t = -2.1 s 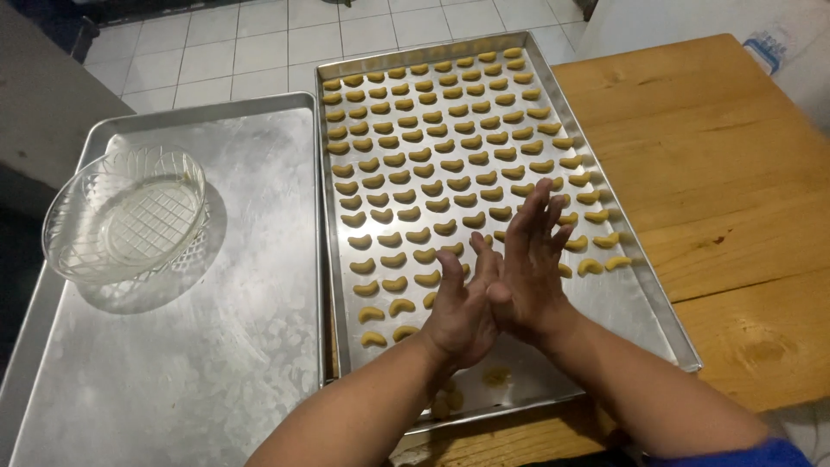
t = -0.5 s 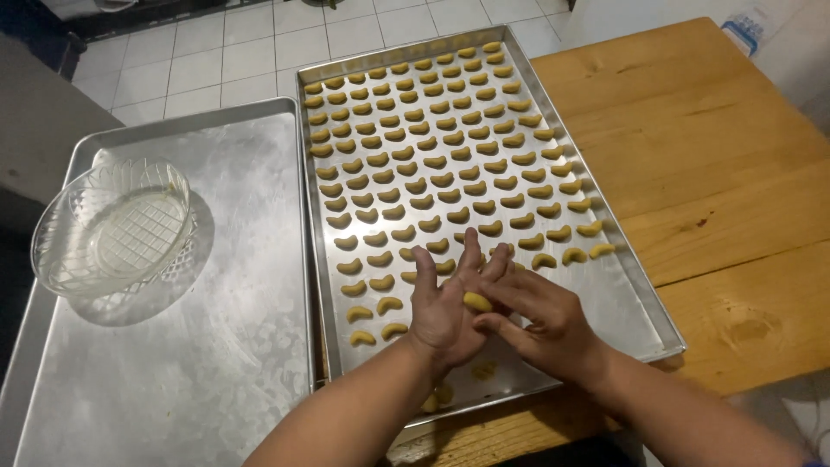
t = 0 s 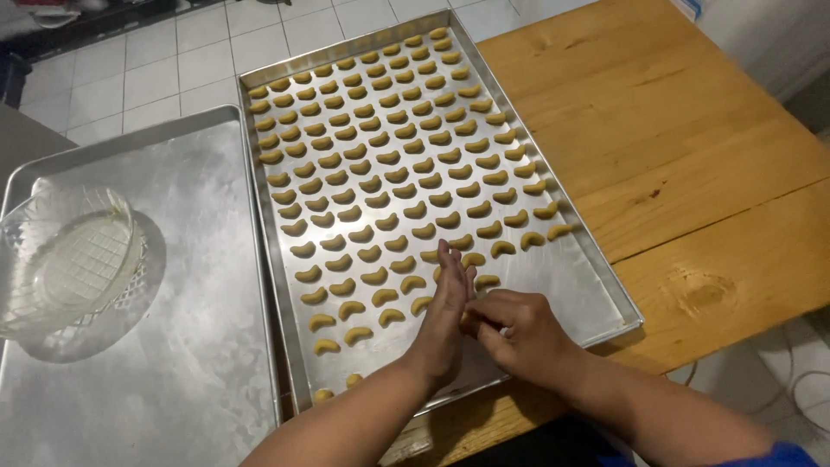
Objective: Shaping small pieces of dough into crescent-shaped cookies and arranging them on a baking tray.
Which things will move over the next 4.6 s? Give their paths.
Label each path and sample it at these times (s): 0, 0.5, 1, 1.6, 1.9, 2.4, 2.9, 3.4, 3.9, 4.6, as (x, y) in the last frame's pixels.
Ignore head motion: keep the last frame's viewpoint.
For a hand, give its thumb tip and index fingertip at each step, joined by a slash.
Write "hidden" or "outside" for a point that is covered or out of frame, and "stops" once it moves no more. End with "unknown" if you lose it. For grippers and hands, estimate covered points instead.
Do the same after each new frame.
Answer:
small yellow dough piece: (467, 315) (516, 270) stops
left hand: (451, 271)/(442, 240) (387, 248)/(394, 220) (381, 248)/(392, 217) (319, 292)/(341, 260) (336, 291)/(360, 260) (319, 295)/(399, 272) (285, 310)/(385, 287) (293, 324)/(388, 273) (312, 319)/(412, 286) (292, 334)/(383, 274)
right hand: (472, 321)/(463, 320) (522, 271)/(518, 256) (519, 277)/(516, 256) (408, 393)/(386, 383) (404, 361)/(379, 340) (355, 389)/(341, 284) (368, 434)/(349, 309) (372, 358)/(387, 240) (357, 402)/(364, 256) (373, 371)/(382, 243)

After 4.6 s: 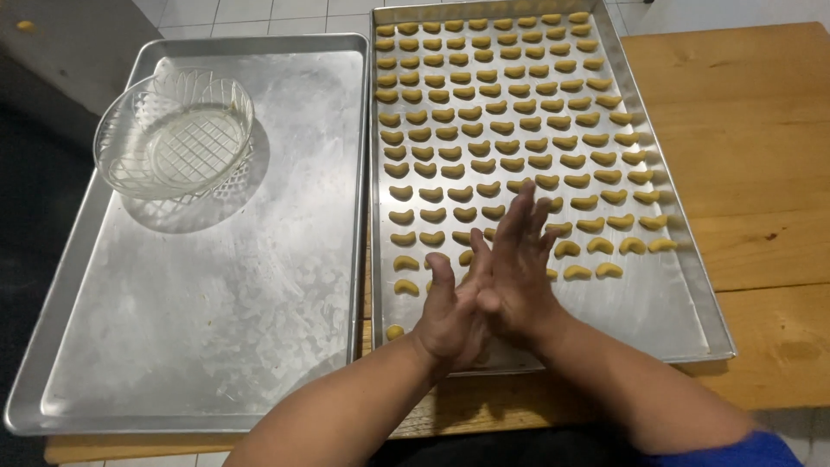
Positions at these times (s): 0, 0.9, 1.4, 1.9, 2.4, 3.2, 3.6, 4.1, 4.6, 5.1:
small yellow dough piece: hidden hidden hidden (470, 294) (532, 305) (662, 265) (637, 268) stops
left hand: (421, 258)/(507, 230) (420, 256)/(505, 208) (428, 267)/(508, 209) (400, 239)/(482, 218) (511, 234)/(516, 212) (595, 229)/(584, 212) (590, 227)/(589, 211) (574, 212)/(575, 200) (417, 219)/(427, 203) (434, 229)/(491, 227)
right hand: (486, 316)/(519, 199) (472, 315)/(507, 204) (451, 365)/(482, 233) (486, 280)/(492, 219) (535, 308)/(528, 293) (664, 271)/(665, 255) (642, 271)/(640, 258) (623, 282)/(628, 253) (482, 358)/(470, 350) (464, 298)/(457, 275)

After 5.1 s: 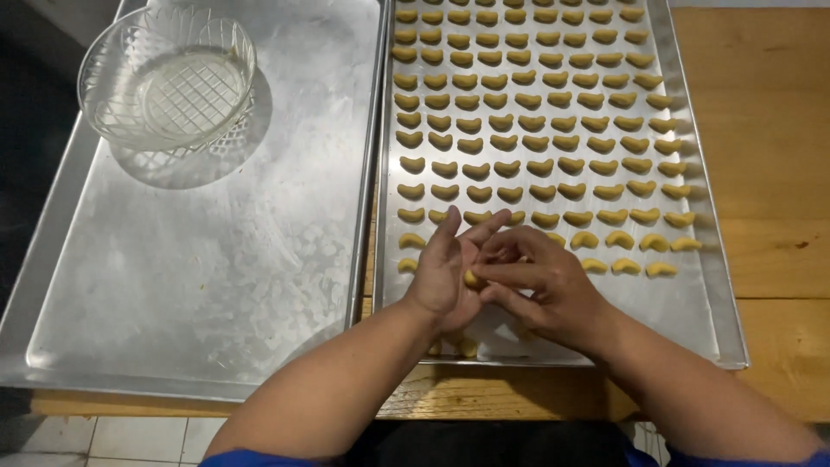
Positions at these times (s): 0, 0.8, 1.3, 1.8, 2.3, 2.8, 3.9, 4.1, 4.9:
small yellow dough piece: (473, 278) hidden hidden hidden hidden hidden hidden (526, 299) hidden
left hand: (448, 212)/(508, 214) (441, 231)/(532, 224) (472, 226)/(574, 236) (451, 236)/(521, 243) (431, 241)/(542, 228) (449, 253)/(531, 233) (475, 242)/(570, 235) (467, 232)/(561, 227) (547, 240)/(632, 248)
right hand: (475, 291)/(470, 266) (486, 309)/(531, 204) (470, 344)/(523, 212) (459, 407)/(474, 270) (470, 365)/(505, 230) (490, 315)/(553, 196) (533, 320)/(576, 202) (637, 329)/(612, 181) (564, 295)/(616, 218)

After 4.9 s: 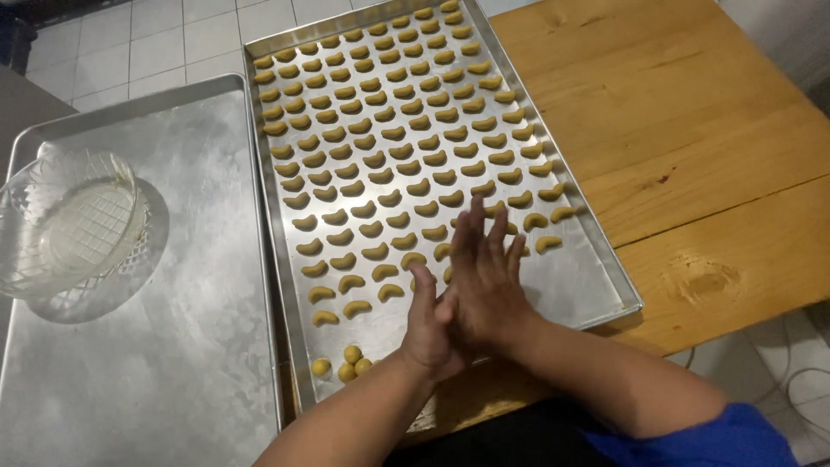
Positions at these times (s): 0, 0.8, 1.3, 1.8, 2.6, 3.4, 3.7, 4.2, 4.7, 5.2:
small yellow dough piece: hidden (480, 303) (537, 267) (580, 241) hidden hidden (581, 237) stops
left hand: (402, 263)/(487, 242) (411, 246)/(480, 218) (548, 249)/(532, 216) (527, 247)/(523, 221) (519, 254)/(514, 246) (477, 284)/(471, 261) (455, 288)/(452, 268) (446, 274)/(442, 268) (409, 289)/(408, 273) (382, 310)/(373, 296)
right hand: (432, 306)/(461, 222) (481, 317)/(479, 282) (548, 297)/(550, 301) (588, 242)/(591, 229) (553, 253)/(553, 238) (516, 265)/(510, 252) (500, 269)/(498, 258) (494, 267)/(495, 259) (483, 275)/(483, 260) (436, 289)/(440, 277)

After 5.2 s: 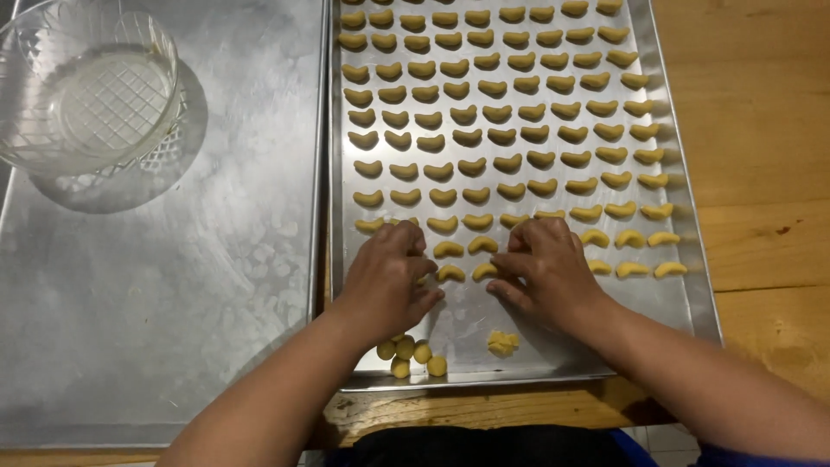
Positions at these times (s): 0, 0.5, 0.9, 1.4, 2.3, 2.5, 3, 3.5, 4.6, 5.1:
left hand: (434, 295)/(429, 276) (446, 280)/(438, 274) (416, 294)/(411, 277) (372, 294)/(372, 277) (373, 281)/(374, 271) (372, 265)/(371, 260) (368, 263)/(367, 251) (368, 265)/(364, 259) (436, 284)/(438, 270) (479, 252)/(477, 246)
right hand: (494, 284)/(501, 271) (483, 283)/(495, 278) (479, 288)/(486, 272) (411, 291)/(422, 280) (446, 284)/(454, 269) (446, 285)/(452, 268) (441, 284)/(449, 266) (415, 266)/(420, 257) (491, 265)/(496, 249) (502, 301)/(514, 287)

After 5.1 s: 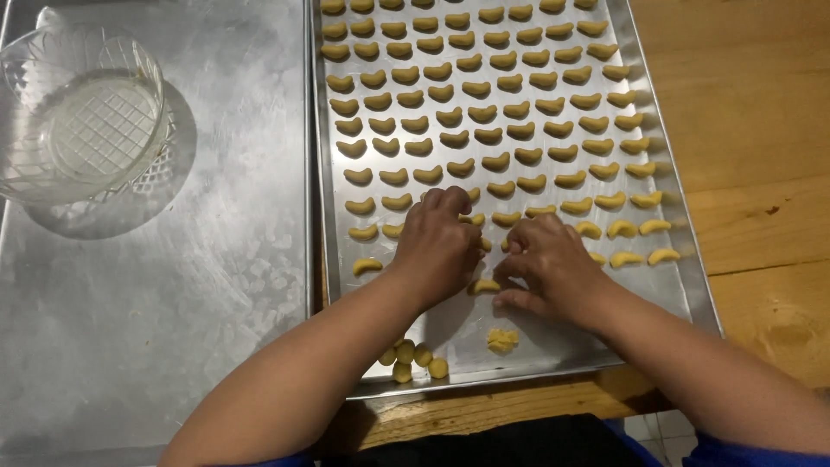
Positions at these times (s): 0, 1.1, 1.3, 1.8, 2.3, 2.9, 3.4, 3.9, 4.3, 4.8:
left hand: (474, 250)/(472, 244) (477, 275)/(478, 263) (477, 268)/(480, 256) (496, 263)/(502, 249) (518, 246)/(523, 231) (540, 238)/(540, 235) (545, 244)/(545, 237) (563, 237)/(561, 227) (580, 231)/(578, 225) (588, 238)/(583, 235)
right hand: (501, 297)/(511, 282) (527, 251)/(531, 236) (522, 251)/(528, 243) (561, 277)/(565, 261) (565, 278)/(573, 263) (601, 273)/(602, 252) (598, 283)/(608, 276) (613, 278)/(620, 263) (639, 271)/(642, 253) (629, 275)/(640, 267)

